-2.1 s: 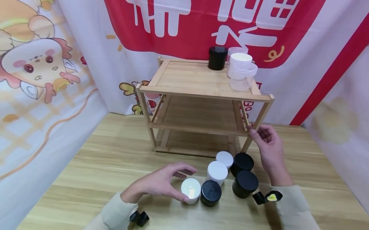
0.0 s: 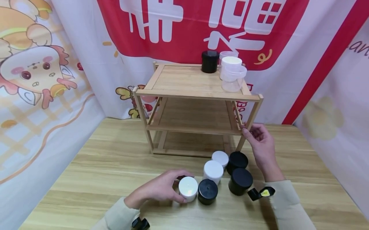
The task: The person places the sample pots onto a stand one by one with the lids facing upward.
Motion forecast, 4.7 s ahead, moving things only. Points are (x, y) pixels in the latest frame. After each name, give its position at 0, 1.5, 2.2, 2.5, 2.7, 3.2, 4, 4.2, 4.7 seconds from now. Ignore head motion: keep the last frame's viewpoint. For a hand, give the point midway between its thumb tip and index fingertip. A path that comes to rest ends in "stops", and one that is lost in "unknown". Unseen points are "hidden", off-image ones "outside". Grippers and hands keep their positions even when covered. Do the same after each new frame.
white plastic sample pot: (188, 189) (176, 126) (189, 72) (195, 66) (199, 67) (199, 71) (206, 70) stops
left hand: (188, 190) (173, 125) (185, 69) (192, 62) (196, 63) (197, 69) (202, 68) (202, 67) (203, 65)

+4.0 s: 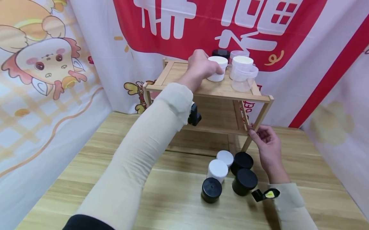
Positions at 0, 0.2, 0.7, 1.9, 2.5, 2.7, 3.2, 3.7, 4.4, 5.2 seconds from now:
left hand: (214, 66) (214, 65) (215, 63) (216, 64) (216, 64) (216, 65) (215, 64) (217, 72) (218, 92) (207, 137)

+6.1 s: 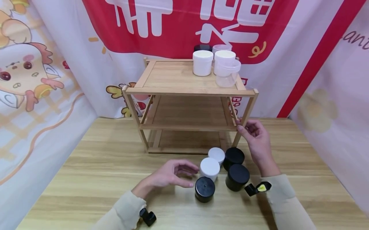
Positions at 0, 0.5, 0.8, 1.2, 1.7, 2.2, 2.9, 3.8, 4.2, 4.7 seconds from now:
black plastic sample pot: (205, 189) (205, 189) (205, 189) (205, 189) (205, 190) (205, 191) (202, 190) (201, 189) (200, 181) (193, 157)
left hand: (193, 176) (195, 183) (196, 185) (196, 187) (197, 189) (199, 190) (197, 189) (197, 187) (196, 181) (190, 157)

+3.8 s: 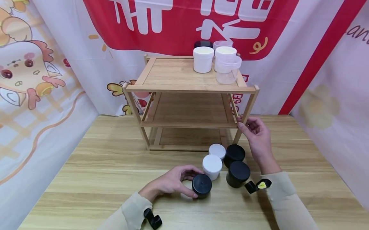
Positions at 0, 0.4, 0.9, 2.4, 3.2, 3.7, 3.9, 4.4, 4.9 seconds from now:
black plastic sample pot: (202, 186) (201, 178) (194, 155) (187, 94) (193, 90) (197, 76) (196, 74) (199, 71) (202, 72)
left hand: (197, 184) (197, 177) (191, 154) (182, 92) (188, 88) (192, 74) (192, 70) (195, 68) (197, 68)

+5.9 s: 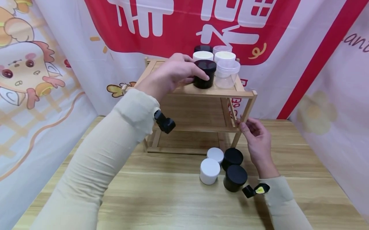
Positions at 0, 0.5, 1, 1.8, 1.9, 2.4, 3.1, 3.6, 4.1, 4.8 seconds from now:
white plastic sample pot: (209, 171) (209, 171) (209, 171) (209, 171) (209, 171) (209, 171) (210, 171) (210, 171) (207, 170) (184, 136)
left hand: (201, 71) (201, 71) (191, 68) (196, 123) (199, 137) (205, 161) (207, 169) (207, 170) (204, 168) (180, 134)

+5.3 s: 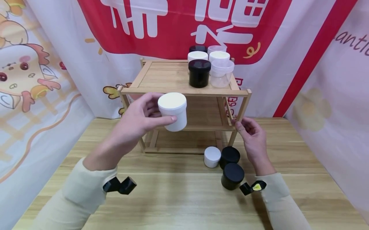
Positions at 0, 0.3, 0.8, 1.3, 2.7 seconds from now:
white plastic sample pot: (173, 111) (167, 95) (160, 69) (159, 56) (169, 47)
left hand: (170, 109) (165, 91) (158, 64) (158, 48) (166, 38)

